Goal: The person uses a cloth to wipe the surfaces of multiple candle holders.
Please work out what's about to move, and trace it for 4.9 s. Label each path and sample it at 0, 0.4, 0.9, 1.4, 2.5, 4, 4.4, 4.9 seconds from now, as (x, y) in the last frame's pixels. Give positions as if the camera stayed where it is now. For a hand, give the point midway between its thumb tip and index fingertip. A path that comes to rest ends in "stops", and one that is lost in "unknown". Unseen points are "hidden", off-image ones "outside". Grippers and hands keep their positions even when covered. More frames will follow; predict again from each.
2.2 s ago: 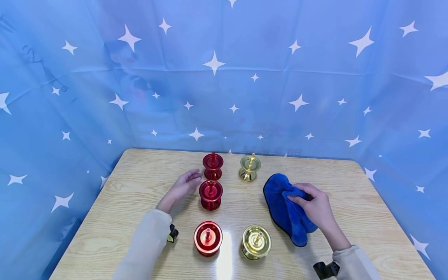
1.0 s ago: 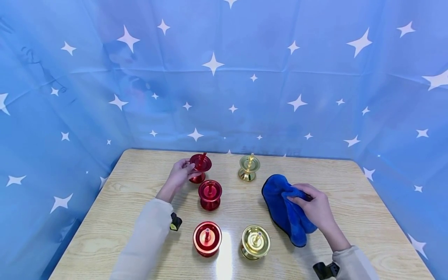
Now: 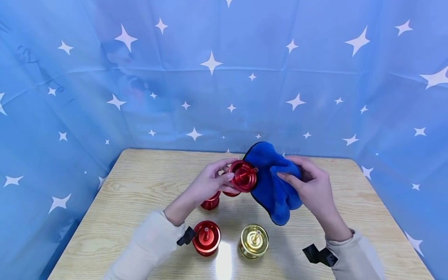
blue cloth: (272, 182) (262, 182) (258, 195) (260, 199) (263, 201) (264, 209) (275, 198) (256, 196)
red candle holder: (241, 177) (242, 180) (242, 189) (242, 194) (243, 196) (243, 205) (244, 191) (240, 181)
left hand: (242, 168) (244, 172) (247, 179) (248, 183) (251, 183) (250, 196) (247, 182) (244, 175)
right hand: (286, 167) (266, 182) (261, 185) (256, 194) (261, 194) (258, 206) (279, 181) (262, 189)

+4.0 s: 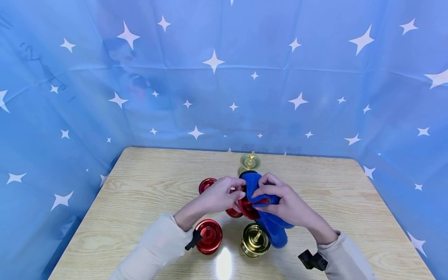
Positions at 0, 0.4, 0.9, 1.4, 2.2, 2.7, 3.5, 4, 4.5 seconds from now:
blue cloth: (266, 208) (277, 197) (259, 195) (259, 203) (262, 206) (260, 204) (261, 204) (261, 204) (264, 199)
red candle holder: (245, 205) (246, 190) (242, 180) (244, 197) (244, 194) (243, 184) (243, 184) (242, 187) (245, 188)
left hand: (252, 195) (249, 181) (246, 174) (248, 183) (247, 181) (246, 183) (247, 182) (244, 183) (248, 180)
right hand: (261, 205) (281, 180) (264, 188) (265, 192) (263, 188) (265, 184) (264, 182) (262, 188) (267, 183)

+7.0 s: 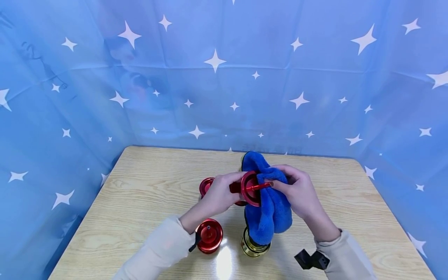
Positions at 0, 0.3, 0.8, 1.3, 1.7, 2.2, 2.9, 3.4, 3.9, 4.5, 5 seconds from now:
blue cloth: (269, 201) (269, 192) (265, 195) (267, 196) (266, 198) (266, 201) (265, 198) stops
red candle holder: (248, 189) (244, 182) (238, 168) (247, 174) (247, 176) (248, 176) (249, 175) stops
left hand: (258, 185) (250, 179) (243, 164) (253, 175) (252, 179) (254, 184) (256, 181) (253, 181) (256, 180) (255, 178) (248, 175)

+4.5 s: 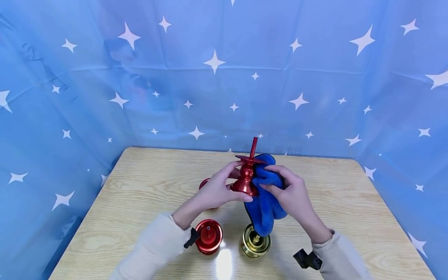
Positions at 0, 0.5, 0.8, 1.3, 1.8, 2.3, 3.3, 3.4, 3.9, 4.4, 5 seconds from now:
blue cloth: (265, 196) (264, 195) (264, 195) (262, 196) (274, 180) (264, 187) (296, 175) (299, 177) (299, 182) (295, 189) (269, 203)
red candle holder: (247, 173) (246, 173) (245, 177) (241, 178) (215, 155) (203, 159) (207, 168) (208, 167) (212, 165) stops
gold candle holder: (255, 241) (255, 241) (255, 241) (255, 241) (257, 232) stops
left hand: (254, 178) (247, 175) (245, 166) (241, 165) (213, 148) (202, 153) (207, 164) (208, 164) (213, 160) (204, 154) (225, 143)
right hand: (269, 176) (269, 177) (267, 180) (265, 182) (284, 170) (274, 176) (312, 158) (314, 159) (313, 164) (305, 171) (274, 188)

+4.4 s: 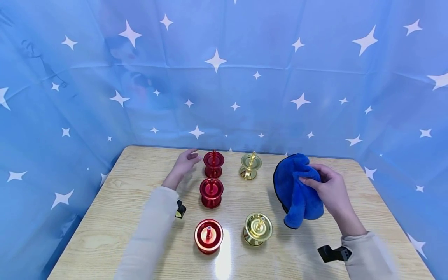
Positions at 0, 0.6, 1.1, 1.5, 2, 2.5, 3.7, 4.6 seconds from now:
blue cloth: (296, 189) (270, 203) (266, 205) (267, 206) (269, 206) (289, 185) (268, 184) (270, 187)
gold candle holder: (250, 166) (250, 166) (250, 166) (250, 165) (242, 169) (248, 160) (250, 177) (250, 180)
left hand: (205, 153) (226, 142) (248, 152) (246, 159) (247, 163) (252, 151) (254, 173) (257, 171)
right hand: (307, 171) (275, 188) (273, 191) (275, 193) (277, 192) (302, 169) (266, 178) (268, 179)

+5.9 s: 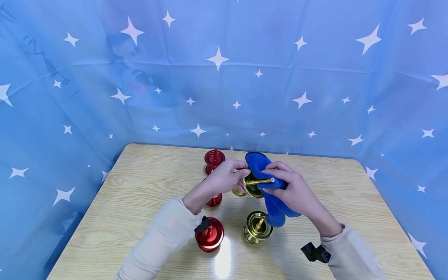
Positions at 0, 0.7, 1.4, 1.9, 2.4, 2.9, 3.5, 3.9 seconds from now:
blue cloth: (271, 189) (273, 196) (281, 197) (289, 185) (263, 178) (264, 190) (263, 191) (265, 186)
gold candle holder: (249, 184) (250, 190) (253, 191) (254, 179) (249, 171) (250, 186) (250, 173) (252, 186)
left hand: (257, 175) (257, 181) (264, 180) (257, 173) (251, 167) (257, 177) (255, 170) (257, 177)
right hand: (268, 183) (267, 188) (277, 185) (296, 165) (271, 180) (272, 184) (272, 177) (274, 182)

